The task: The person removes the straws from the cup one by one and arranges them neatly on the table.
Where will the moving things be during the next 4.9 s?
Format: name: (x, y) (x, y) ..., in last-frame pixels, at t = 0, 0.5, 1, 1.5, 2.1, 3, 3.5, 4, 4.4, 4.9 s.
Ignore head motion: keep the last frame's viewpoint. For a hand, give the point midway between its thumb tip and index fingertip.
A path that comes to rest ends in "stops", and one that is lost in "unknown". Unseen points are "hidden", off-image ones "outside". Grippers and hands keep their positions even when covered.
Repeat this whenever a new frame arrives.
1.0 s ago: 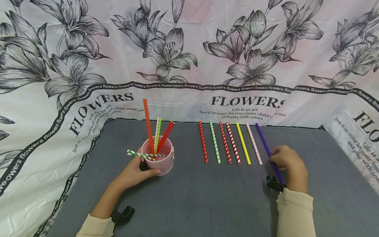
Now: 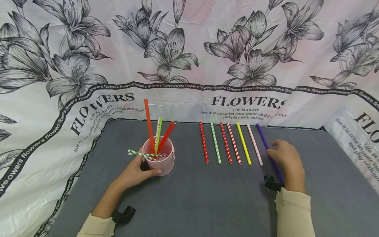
orange straw: (149, 128) (149, 128) (149, 128) (149, 127) (141, 131) (139, 127) (147, 120) (162, 112) (176, 111) (192, 106)

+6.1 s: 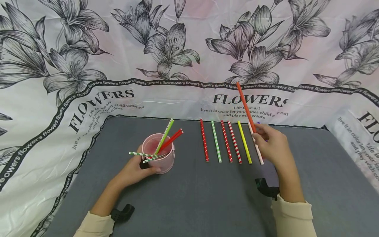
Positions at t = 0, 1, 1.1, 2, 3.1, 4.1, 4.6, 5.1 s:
orange straw: (250, 120) (286, 149) (287, 152) (280, 152) (279, 154) (282, 152) stops
right hand: (255, 129) (292, 159) (292, 161) (286, 158) (283, 155) (286, 154) (287, 153) (241, 139)

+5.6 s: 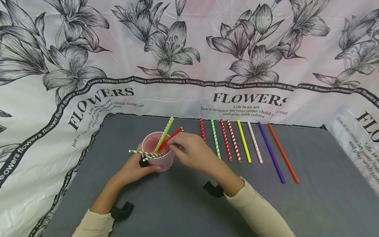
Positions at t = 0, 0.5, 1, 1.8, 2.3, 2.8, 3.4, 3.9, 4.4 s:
white patterned straw: (163, 135) (163, 135) (167, 133) (172, 132) (167, 140) (172, 141) (181, 141) (194, 132) (200, 152)
right hand: (173, 147) (168, 131) (171, 142) (158, 155) (163, 155) (175, 146) (184, 141) (195, 141) (198, 149)

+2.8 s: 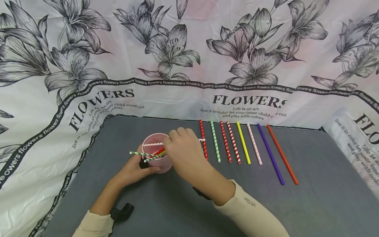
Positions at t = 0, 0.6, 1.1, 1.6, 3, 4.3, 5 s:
white patterned straw: (173, 142) (182, 142) (195, 133) (200, 153) (200, 193) (201, 196) (201, 196)
lime green straw: (163, 153) (163, 153) (163, 153) (163, 153) (163, 153) (163, 153) (169, 148)
right hand: (175, 147) (184, 142) (195, 142) (198, 150) (199, 189) (184, 158) (176, 148)

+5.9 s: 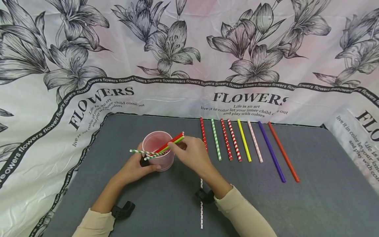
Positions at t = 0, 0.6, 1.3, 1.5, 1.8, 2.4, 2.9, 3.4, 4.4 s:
lime green straw: (169, 146) (170, 146) (184, 141) (190, 138) (199, 144) (212, 163) (213, 179) (220, 197) (222, 197)
right hand: (175, 145) (176, 144) (197, 134) (204, 131) (211, 130) (211, 139) (209, 159) (215, 177) (219, 178)

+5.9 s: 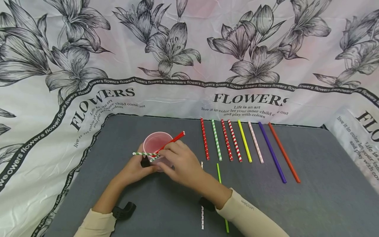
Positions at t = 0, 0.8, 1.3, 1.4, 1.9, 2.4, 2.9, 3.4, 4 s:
green and white striped straw: (157, 157) (161, 156) (167, 147) (168, 148) (171, 151) (179, 152) (193, 155) (206, 165) (221, 182)
right hand: (161, 159) (163, 156) (167, 151) (168, 151) (168, 153) (177, 155) (194, 150) (206, 153) (218, 164)

